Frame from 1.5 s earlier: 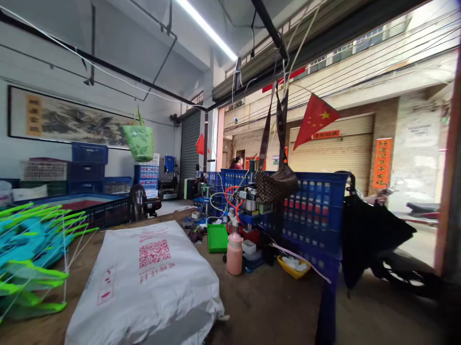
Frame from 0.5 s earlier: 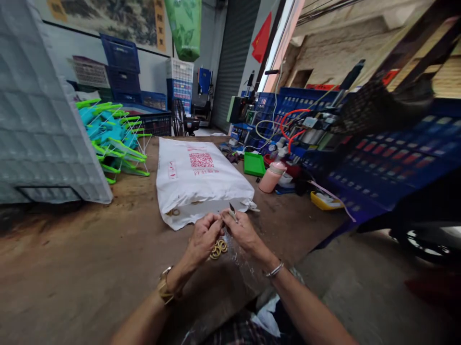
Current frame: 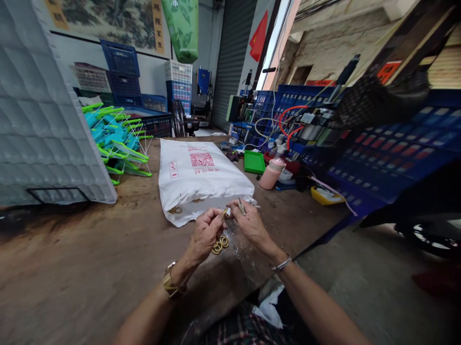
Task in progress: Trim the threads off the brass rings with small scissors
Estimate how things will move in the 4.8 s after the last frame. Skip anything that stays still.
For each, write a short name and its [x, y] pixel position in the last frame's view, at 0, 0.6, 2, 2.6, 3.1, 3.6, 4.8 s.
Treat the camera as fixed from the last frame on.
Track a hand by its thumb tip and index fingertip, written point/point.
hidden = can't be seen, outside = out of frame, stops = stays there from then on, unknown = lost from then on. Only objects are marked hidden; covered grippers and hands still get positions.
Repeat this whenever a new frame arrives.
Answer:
small scissors: [242, 207] [232, 221] [246, 210] [241, 209] [243, 209] [243, 214] [242, 217]
right hand: [230, 206]/[227, 211] [237, 227]/[228, 221] [235, 208]/[231, 208] [229, 210]/[230, 219] [230, 209]/[229, 217] [233, 211]/[230, 217] [240, 218]/[237, 222]

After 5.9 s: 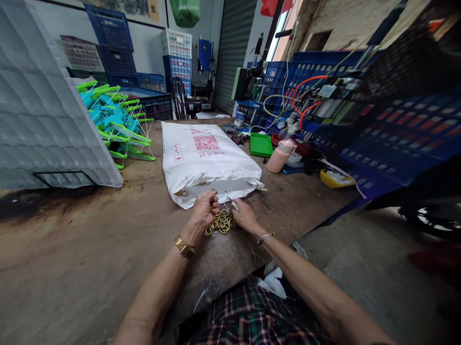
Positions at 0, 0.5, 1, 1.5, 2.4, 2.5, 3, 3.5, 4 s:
small scissors: [234, 205] [228, 205] [233, 201] [237, 193] [242, 188] [245, 190] [233, 201] [232, 200] [225, 205]
brass ring: hidden hidden [223, 200] [227, 199] [229, 195] [228, 194] [228, 194] [227, 195] [204, 183]
left hand: [218, 189]/[213, 194] [211, 190]/[208, 193] [225, 197]/[219, 207] [227, 197]/[228, 204] [231, 195]/[228, 200] [230, 194]/[227, 199] [232, 193]/[228, 200] [232, 195]/[228, 203] [206, 179]/[204, 186]
right hand: [233, 208]/[231, 206] [226, 211]/[226, 209] [224, 200]/[226, 203] [229, 193]/[229, 204] [233, 190]/[231, 196] [235, 189]/[232, 195] [236, 204]/[231, 202] [237, 202]/[233, 199] [222, 209]/[223, 208]

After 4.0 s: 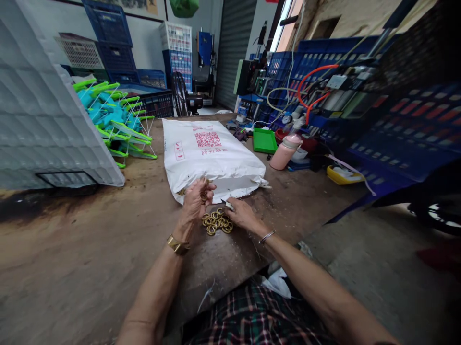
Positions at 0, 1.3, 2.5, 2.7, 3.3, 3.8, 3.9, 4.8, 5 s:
small scissors: [228, 204] [242, 191] [243, 190] [246, 189] [237, 200] [234, 193] [240, 194] [220, 208] [228, 203]
left hand: [208, 178]/[206, 185] [229, 195]/[230, 199] [237, 193]/[232, 202] [237, 193]/[233, 201] [234, 196]/[232, 202] [232, 194]/[226, 200] [228, 189]/[223, 195] [206, 182]/[205, 186] [212, 188]/[208, 186]
right hand: [225, 209]/[225, 207] [232, 191]/[232, 194] [233, 190]/[234, 198] [237, 187]/[236, 196] [241, 204]/[234, 201] [239, 198]/[235, 196] [240, 197]/[238, 198] [221, 212]/[219, 210] [226, 206]/[225, 206]

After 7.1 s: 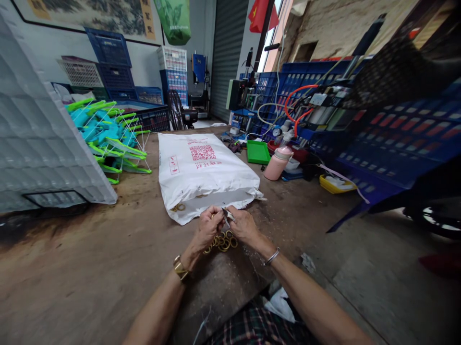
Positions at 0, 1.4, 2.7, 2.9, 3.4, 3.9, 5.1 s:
small scissors: [229, 215] [220, 218] [233, 202] [229, 212] [226, 214] [215, 222] [226, 208]
left hand: [226, 211]/[222, 217] [198, 197]/[196, 203] [221, 209]/[222, 216] [222, 209]/[220, 216] [222, 210]/[220, 218] [190, 192]/[191, 199] [216, 208]/[214, 214]
right hand: [232, 220]/[225, 216] [216, 221]/[216, 221] [225, 206]/[224, 212] [225, 212]/[224, 217] [228, 215]/[224, 215] [212, 225]/[212, 225] [217, 208]/[218, 210]

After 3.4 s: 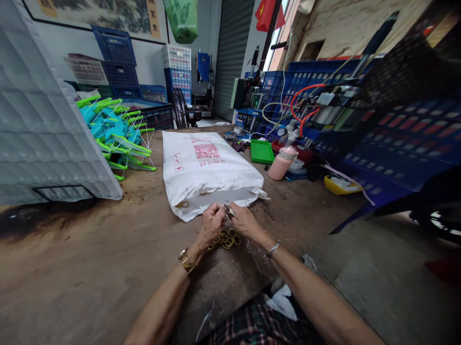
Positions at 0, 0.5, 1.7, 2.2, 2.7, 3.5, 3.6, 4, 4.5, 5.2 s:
small scissors: [230, 211] [219, 219] [230, 205] [231, 203] [232, 202] [228, 210] [227, 210] [231, 205] [213, 227] [230, 206]
left hand: [227, 206]/[224, 215] [195, 188]/[196, 196] [220, 205]/[218, 210] [221, 206]/[221, 212] [222, 206]/[220, 211] [222, 204]/[219, 212] [222, 205]/[219, 212] [220, 204]/[217, 210] [194, 191]/[195, 193] [211, 198]/[208, 205]
right hand: [232, 212]/[227, 212] [216, 222]/[215, 222] [221, 205]/[223, 207] [222, 202]/[225, 212] [223, 201]/[223, 209] [227, 213]/[223, 214] [227, 213]/[223, 214] [234, 211]/[230, 210] [213, 233]/[209, 229] [222, 208]/[223, 210]

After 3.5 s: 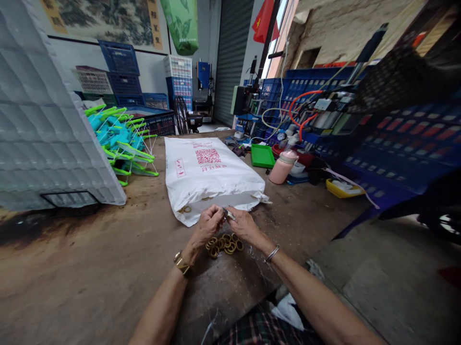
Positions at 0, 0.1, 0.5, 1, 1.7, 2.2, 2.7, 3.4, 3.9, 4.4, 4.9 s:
small scissors: [230, 215] [230, 215] [234, 210] [216, 232] [233, 212] [235, 210] [234, 207] [236, 205] [229, 214] [233, 215] [207, 238]
handful of brass rings: hidden hidden hidden [194, 210] hidden hidden hidden hidden hidden [214, 223] [194, 212]
left hand: [225, 209]/[222, 217] [225, 210]/[221, 217] [223, 209]/[219, 216] [197, 197]/[197, 199] [214, 204]/[211, 210] [224, 211]/[224, 216] [225, 210]/[223, 218] [225, 211]/[224, 217] [225, 210]/[222, 217] [220, 206]/[218, 214] [197, 197]/[199, 196]
right hand: [230, 218]/[225, 219] [230, 218]/[225, 219] [237, 216]/[232, 216] [215, 239]/[212, 235] [224, 213]/[225, 215] [226, 208]/[229, 215] [225, 207]/[227, 214] [227, 205]/[227, 213] [230, 218]/[226, 220] [234, 220]/[231, 221] [207, 245]/[206, 236]

